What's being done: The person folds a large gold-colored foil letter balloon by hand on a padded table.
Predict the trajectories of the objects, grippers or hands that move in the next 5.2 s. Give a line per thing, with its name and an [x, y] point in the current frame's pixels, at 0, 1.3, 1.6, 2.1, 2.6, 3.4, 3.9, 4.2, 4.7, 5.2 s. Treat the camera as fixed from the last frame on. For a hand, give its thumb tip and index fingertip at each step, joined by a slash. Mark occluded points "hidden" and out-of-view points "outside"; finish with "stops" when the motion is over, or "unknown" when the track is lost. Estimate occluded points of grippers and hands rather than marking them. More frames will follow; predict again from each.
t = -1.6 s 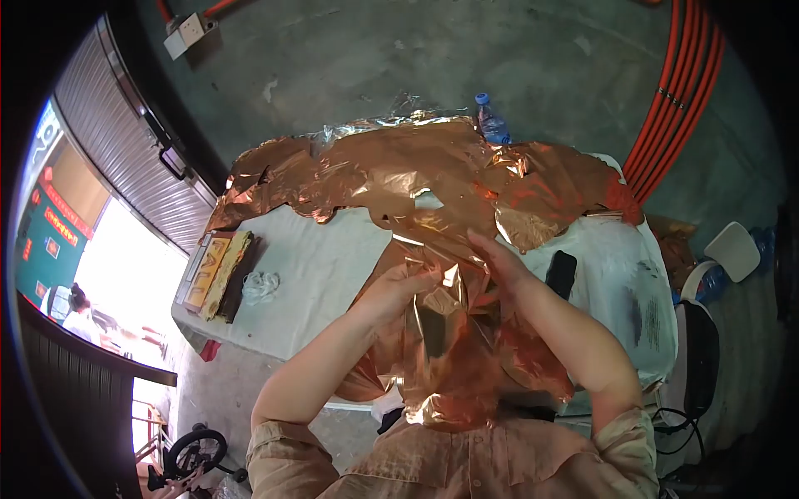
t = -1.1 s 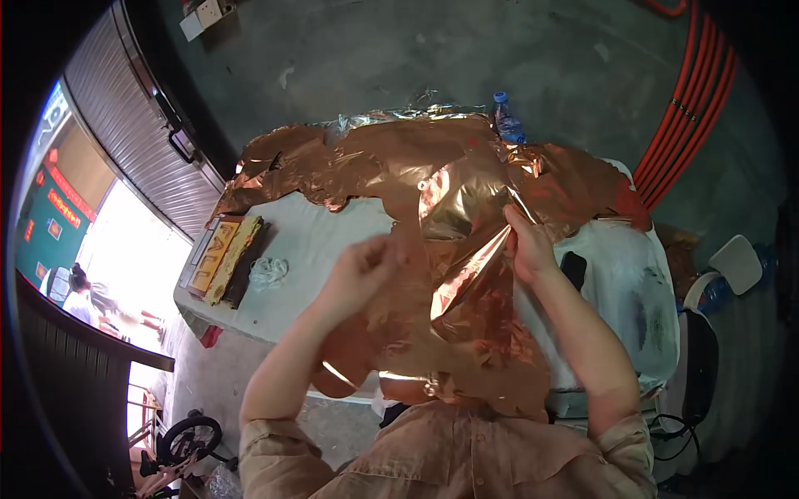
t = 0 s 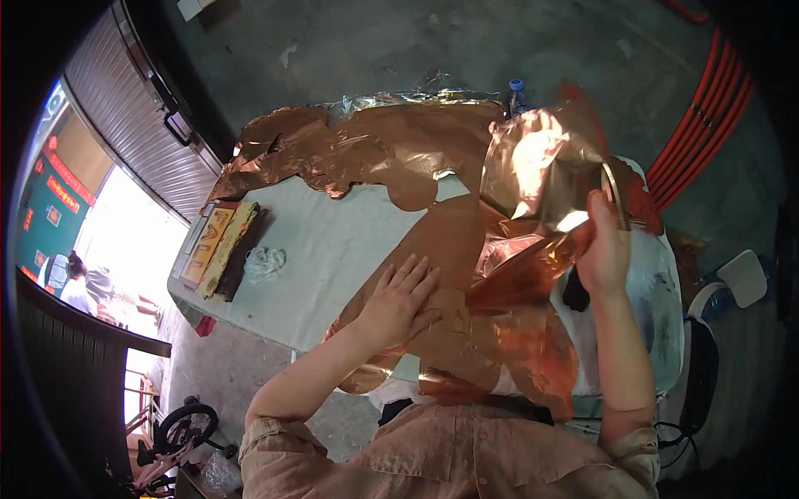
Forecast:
gold foil letter balloon: [493, 268] [490, 277] [476, 296] [471, 299] [468, 294] [474, 293] [474, 292] [471, 285] [463, 290] [462, 290]
left hand: [435, 314]/[435, 273] [441, 293]/[444, 299] [442, 337]/[451, 341] [442, 223]/[448, 234] [443, 219]/[445, 222] [438, 221]/[438, 219] [434, 215]/[434, 223] [434, 199]/[434, 208] [432, 203]/[429, 213] [435, 205]/[429, 216]
right hand: [595, 199]/[590, 181] [565, 153]/[553, 143] [533, 213]/[530, 212] [538, 216]/[530, 208] [540, 222]/[532, 215] [568, 215]/[563, 214] [570, 208]/[564, 212] [565, 202]/[558, 200] [466, 332]/[465, 294] [451, 361]/[449, 314]

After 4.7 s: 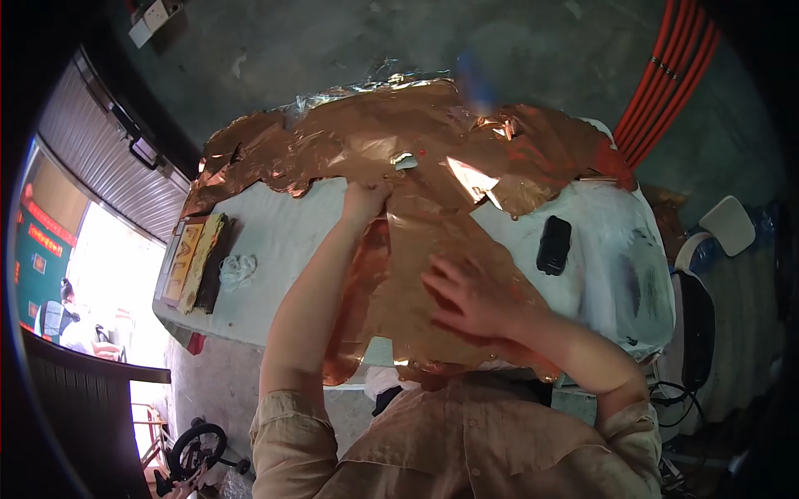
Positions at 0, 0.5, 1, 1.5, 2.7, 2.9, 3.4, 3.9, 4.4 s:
gold foil letter balloon: [431, 268] [429, 269] [425, 266] [416, 281] [406, 283] [403, 282] [396, 282] [402, 282] [417, 265]
left hand: [390, 187]/[388, 197] [393, 189]/[389, 200] [367, 272]/[370, 257] [369, 320]/[367, 288] [382, 379]/[388, 383] [384, 377]/[390, 380] [388, 382]/[394, 383] [367, 408]/[369, 406] [399, 246]/[407, 229]
right hand: [438, 310]/[431, 271] [427, 341]/[418, 294] [458, 310]/[462, 257] unknown

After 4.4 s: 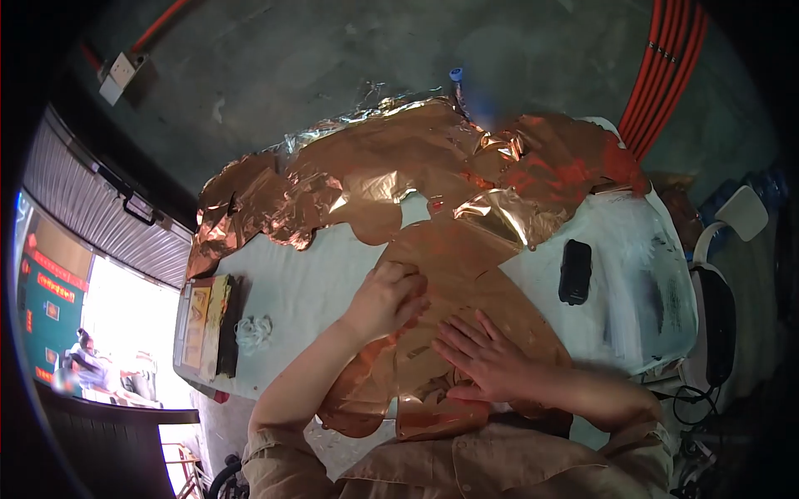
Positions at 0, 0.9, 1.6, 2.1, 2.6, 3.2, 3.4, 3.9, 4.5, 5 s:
gold foil letter balloon: [437, 318] [454, 317] [428, 329] [427, 328] [442, 328] [450, 326] [453, 332] [437, 330] [428, 329] [429, 326]
left hand: [415, 301]/[422, 282] [423, 302]/[429, 275] [363, 312]/[367, 301] [383, 336]/[389, 318] [456, 289]/[460, 264] [456, 288]/[464, 263] [455, 289]/[466, 263] [446, 288]/[454, 267] [441, 297]/[453, 273] [442, 291]/[442, 277]

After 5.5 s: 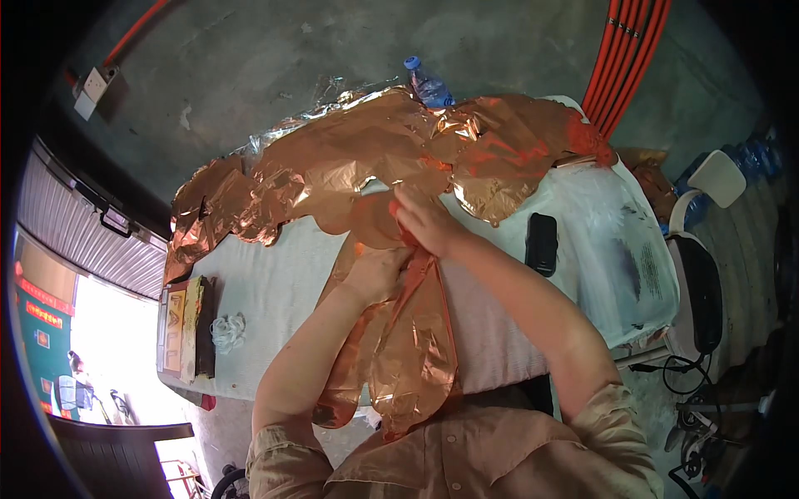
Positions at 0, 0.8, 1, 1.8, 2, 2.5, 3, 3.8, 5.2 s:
gold foil letter balloon: [399, 312] [400, 318] [398, 315] [392, 312] [384, 310] [394, 312] [386, 309] [373, 324] [397, 321]
left hand: [406, 273]/[409, 258] [404, 268]/[409, 250] [406, 267]/[412, 247] [380, 237]/[388, 227] [338, 224]/[346, 212] [420, 239]/[420, 218] [370, 219]/[360, 209] [306, 407]/[267, 394] [353, 358]/[345, 327]
right hand: [401, 216]/[401, 189] [432, 431]/[403, 391] [436, 346]/[426, 298] [421, 358]/[415, 309] [421, 357]/[417, 309] [421, 358]/[417, 310] [422, 359]/[417, 309] [420, 370]/[412, 310] [428, 354]/[413, 311]

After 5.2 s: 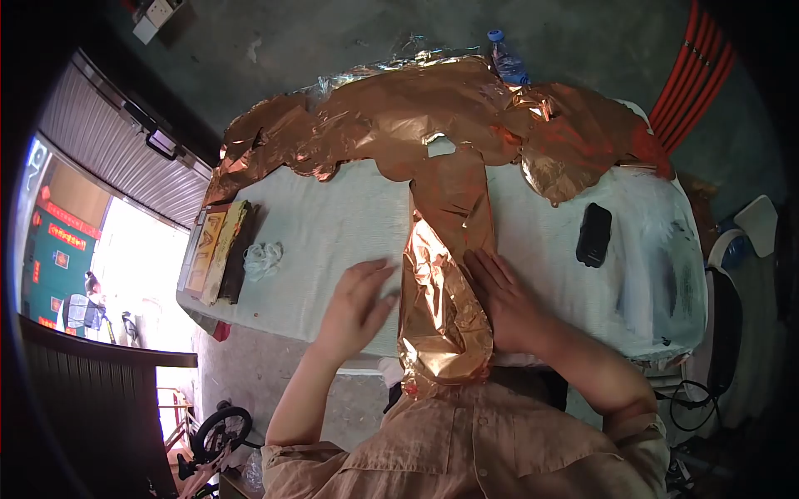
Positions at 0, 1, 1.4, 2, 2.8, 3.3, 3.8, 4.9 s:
gold foil letter balloon: [447, 274] [451, 269] [449, 271] [450, 266] [451, 265] [449, 267] [448, 288] [438, 247]
right hand: [468, 316]/[464, 268] [471, 320]/[463, 270] [478, 301]/[474, 253] [463, 328]/[458, 275] [461, 330]/[460, 277] [462, 336]/[458, 276] [465, 364]/[459, 304] [473, 275]/[481, 282]

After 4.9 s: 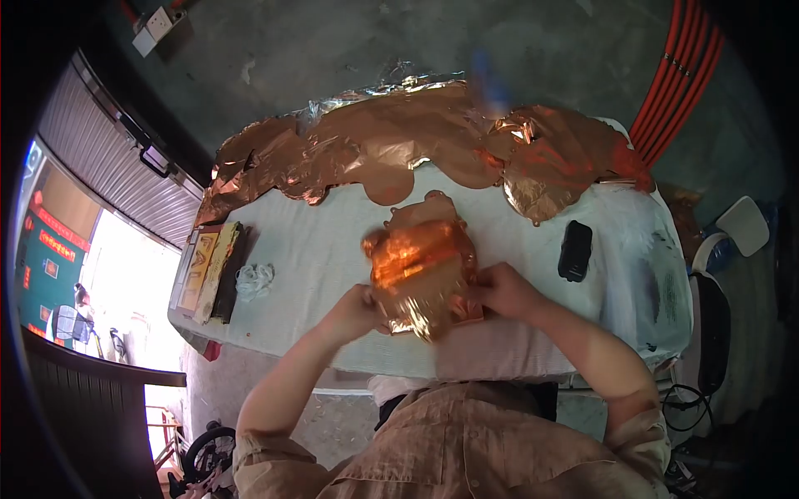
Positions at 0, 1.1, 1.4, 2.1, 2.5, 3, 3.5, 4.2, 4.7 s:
gold foil letter balloon: [424, 268] [429, 255] [432, 255] [430, 256] [430, 255] [434, 256] [435, 255] [437, 249] [436, 249]
left hand: [398, 317]/[403, 311] [413, 329]/[419, 302] [413, 329]/[422, 304] [410, 329]/[419, 306] [376, 300]/[388, 282] [385, 300]/[401, 282] [389, 293]/[404, 277] [394, 292]/[409, 270] [408, 295]/[401, 252]
right hand: [458, 294]/[466, 301] [461, 270]/[472, 282] [466, 266]/[471, 275] [448, 332]/[444, 283] unknown

